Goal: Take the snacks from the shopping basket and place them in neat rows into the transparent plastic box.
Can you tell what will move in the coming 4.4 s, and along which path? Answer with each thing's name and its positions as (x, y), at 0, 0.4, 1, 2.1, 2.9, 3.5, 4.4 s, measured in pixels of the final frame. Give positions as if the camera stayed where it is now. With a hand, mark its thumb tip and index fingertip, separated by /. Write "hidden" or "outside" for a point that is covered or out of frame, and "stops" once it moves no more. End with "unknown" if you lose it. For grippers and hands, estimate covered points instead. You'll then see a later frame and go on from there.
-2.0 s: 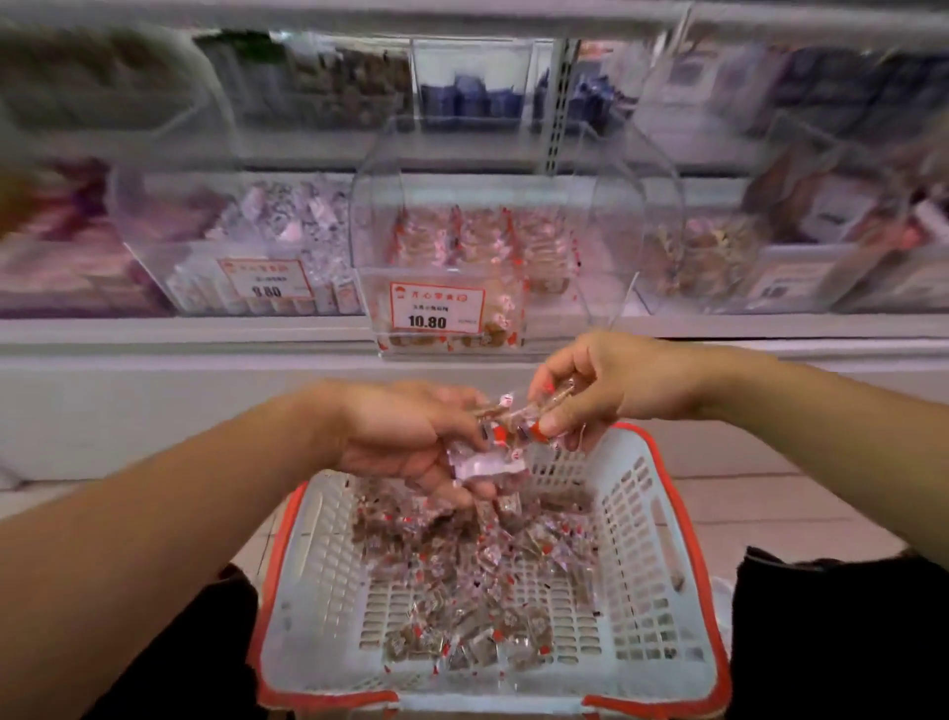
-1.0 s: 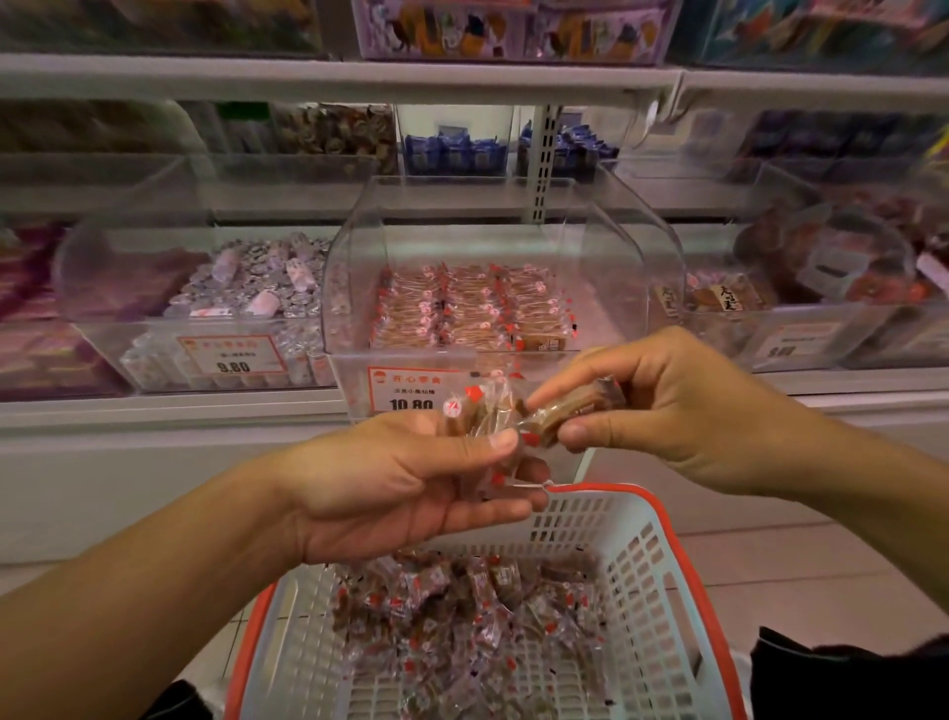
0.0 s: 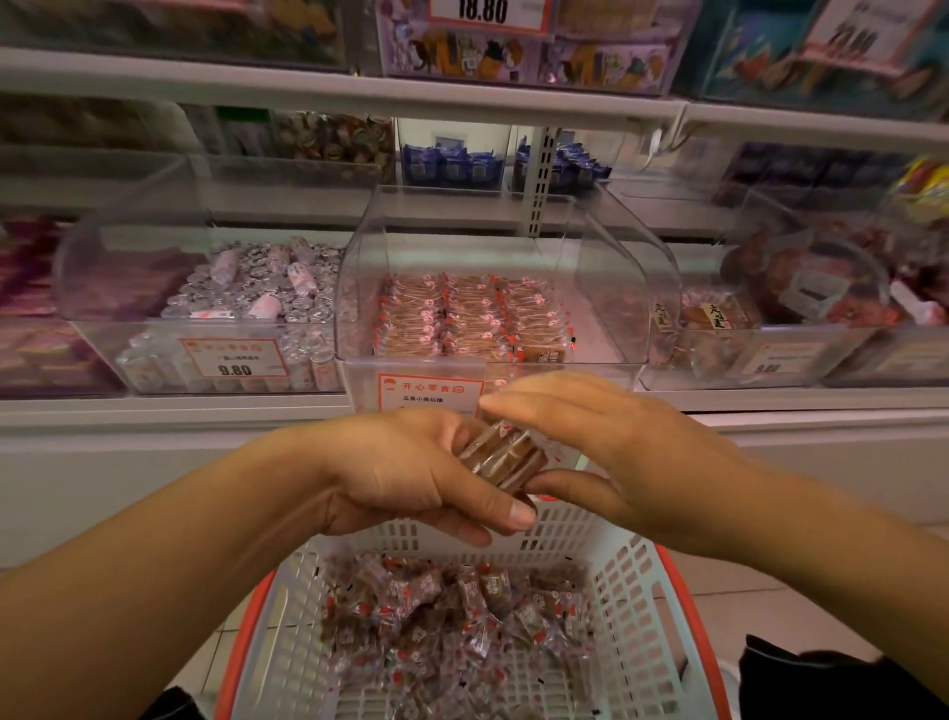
bunch of clear-wrapped brown snacks: (504, 456) (499, 449) (540, 348) hidden hidden hidden hidden
bunch of clear-wrapped brown snacks: hidden hidden hidden hidden hidden (478, 686) (495, 593)
left hand: (523, 537)/(536, 496) (503, 523)/(516, 480) (451, 305)/(455, 280) (444, 590)/(427, 570) (440, 601)/(395, 592) (457, 719)/(442, 719) (483, 631)/(487, 629)
right hand: (522, 482)/(480, 396) (516, 467)/(491, 405) (560, 361)/(563, 342) (505, 618)/(513, 583) (460, 624)/(498, 580) (512, 702)/(517, 678) (521, 571)/(507, 558)

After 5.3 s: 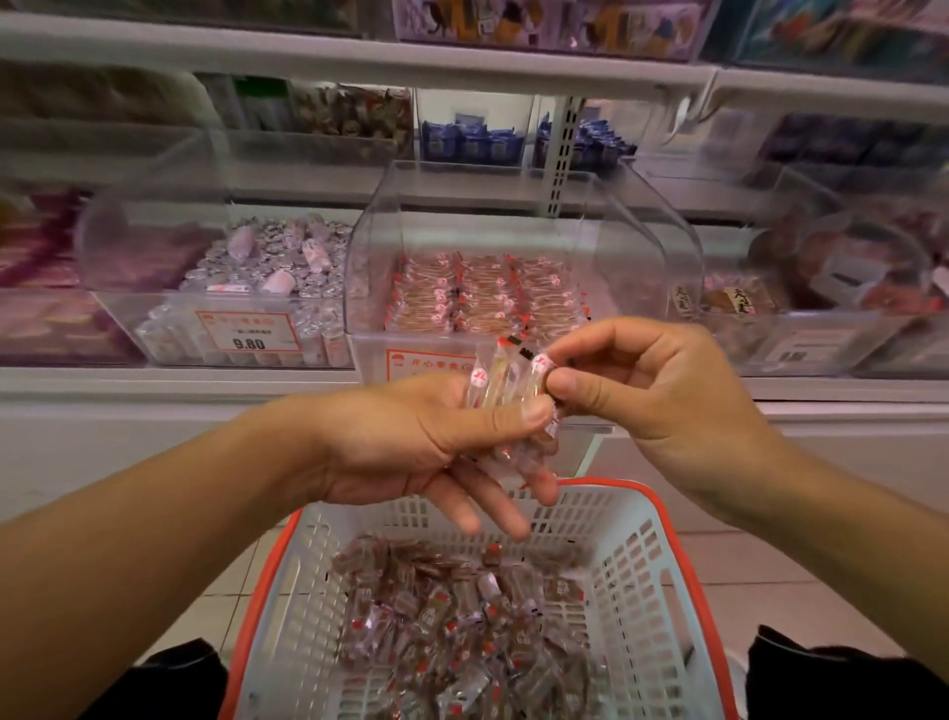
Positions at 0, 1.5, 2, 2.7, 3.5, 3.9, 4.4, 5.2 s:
bunch of clear-wrapped brown snacks: (512, 404) (547, 323) (547, 341) hidden hidden hidden hidden hidden
bunch of clear-wrapped brown snacks: hidden hidden hidden hidden hidden hidden outside (464, 622)
left hand: (561, 413)/(561, 452) (537, 324)/(540, 325) (536, 322)/(539, 348) (445, 580)/(429, 584) outside/(392, 643) outside/(388, 666) outside (449, 594)/(475, 619)
right hand: (558, 387)/(547, 363) (561, 352)/(578, 305) (570, 370)/(554, 324) (535, 658)/(530, 617) (498, 700)/(520, 615) (496, 697)/(504, 666) (520, 718)/(522, 719) (481, 611)/(490, 596)

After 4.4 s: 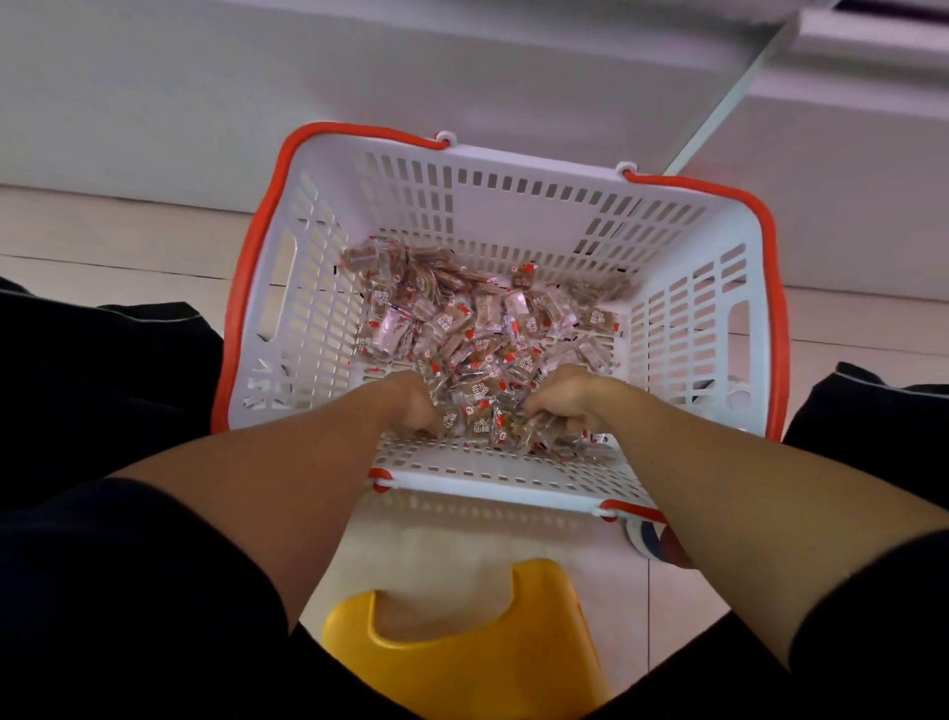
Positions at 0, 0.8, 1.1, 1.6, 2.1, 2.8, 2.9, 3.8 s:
bunch of clear-wrapped brown snacks: (528, 426) (489, 323) (504, 322) (517, 305) (504, 294) (508, 236) (502, 231) (504, 224)
left hand: (447, 429)/(419, 424) (475, 290)/(502, 322) (491, 308)/(496, 314) (507, 271)/(544, 294) (494, 263)/(518, 293) (483, 219)/(508, 230) (462, 201)/(511, 220) (479, 129)/(562, 203)
right hand: (532, 417)/(533, 418) (510, 315)/(523, 302) (538, 301)/(546, 271) (565, 228)/(554, 226) (499, 309)/(503, 278) (522, 238)/(528, 210) (520, 234)/(531, 204) (492, 249)/(484, 200)

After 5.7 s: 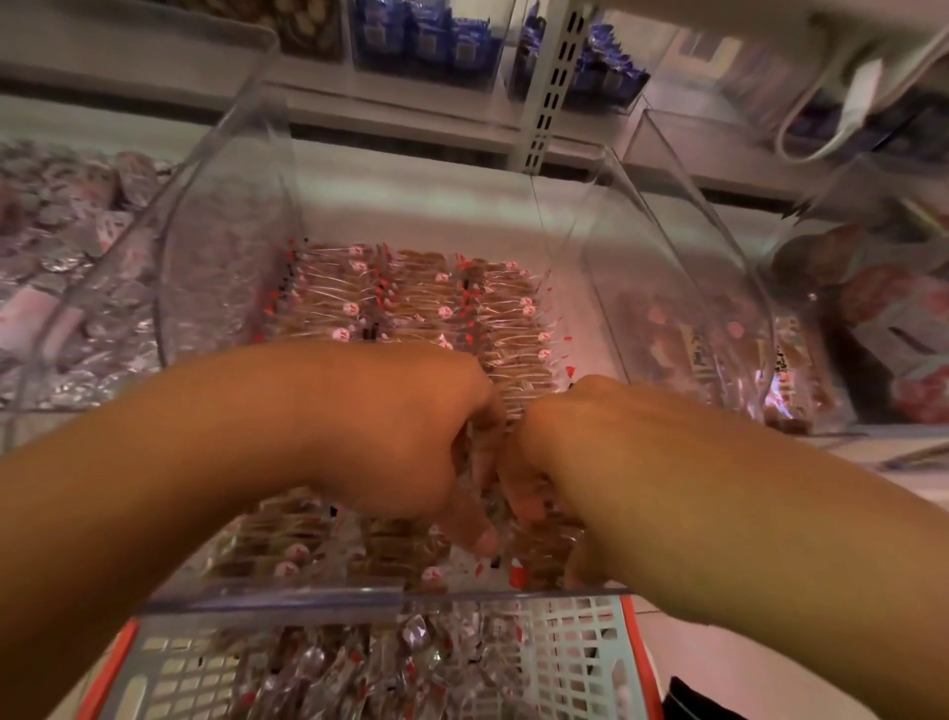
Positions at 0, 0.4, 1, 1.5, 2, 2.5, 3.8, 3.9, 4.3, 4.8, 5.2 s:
bunch of clear-wrapped brown snacks: (512, 490) (510, 509) (531, 516) hidden hidden hidden hidden hidden hidden hidden hidden
left hand: (504, 558)/(475, 483) (500, 586)/(470, 487) (515, 544)/(475, 477) (479, 481)/(419, 438) (382, 465)/(346, 474) (358, 678)/(378, 612) outside/(307, 698) outside/(342, 685) outside outside outside

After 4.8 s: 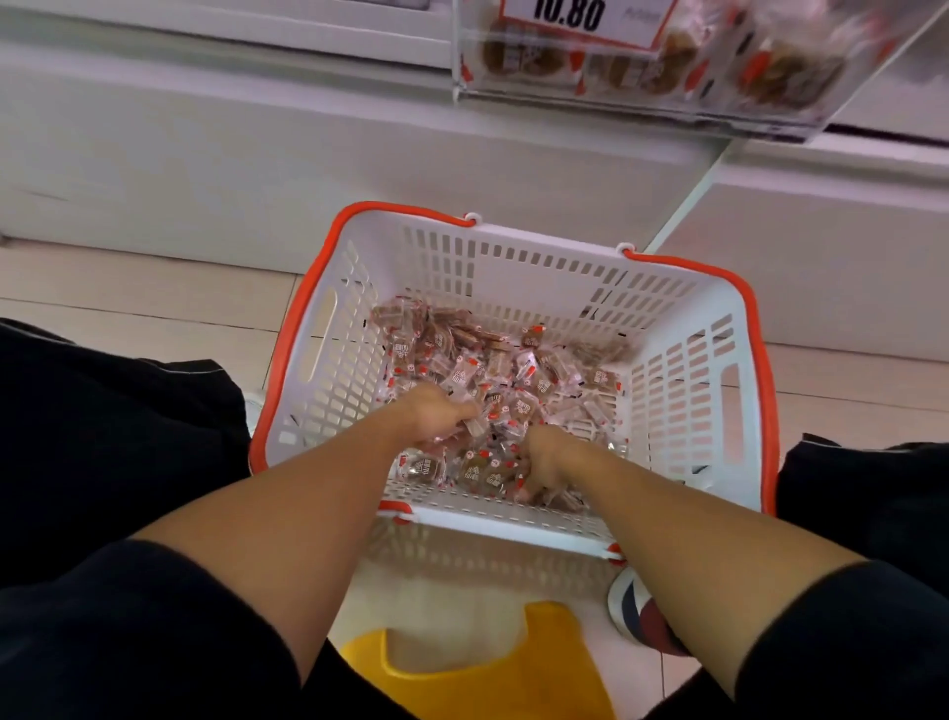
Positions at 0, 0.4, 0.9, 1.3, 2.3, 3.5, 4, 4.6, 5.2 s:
bunch of clear-wrapped brown snacks: (482, 430) (518, 369) (595, 162) (646, 79) outside outside outside stops
left hand: (477, 412)/(463, 433) (498, 345)/(513, 358) (652, 174)/(656, 168) (718, 83)/(709, 92) outside outside outside (433, 498)/(411, 453) (464, 474)/(445, 473)
right hand: (517, 496)/(529, 477) (523, 370)/(517, 362) (600, 118)/(599, 160) (672, 75)/outside outside outside outside (503, 495)/(523, 433) (471, 483)/(480, 472)

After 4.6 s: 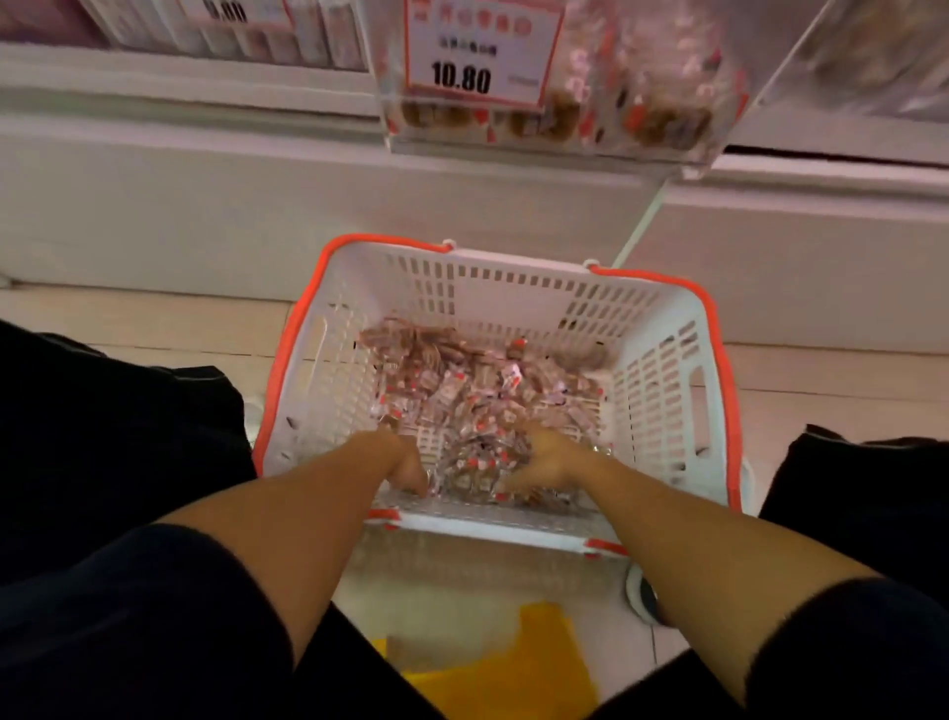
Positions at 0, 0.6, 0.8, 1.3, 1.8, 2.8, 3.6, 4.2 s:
bunch of clear-wrapped brown snacks: hidden hidden (463, 455) (477, 437) (467, 455) (518, 235) (546, 190) outside
left hand: (425, 490)/(403, 447) (455, 466)/(437, 466) (461, 419)/(445, 436) (467, 462)/(456, 443) (481, 456)/(463, 456) (517, 283)/(526, 260) (591, 245)/(597, 222) outside
right hand: (493, 485)/(512, 425) (462, 475)/(471, 463) (464, 447)/(478, 445) (494, 416)/(498, 447) (519, 491)/(518, 471) (594, 228)/(575, 196) (585, 124)/(563, 142) (527, 24)/outside

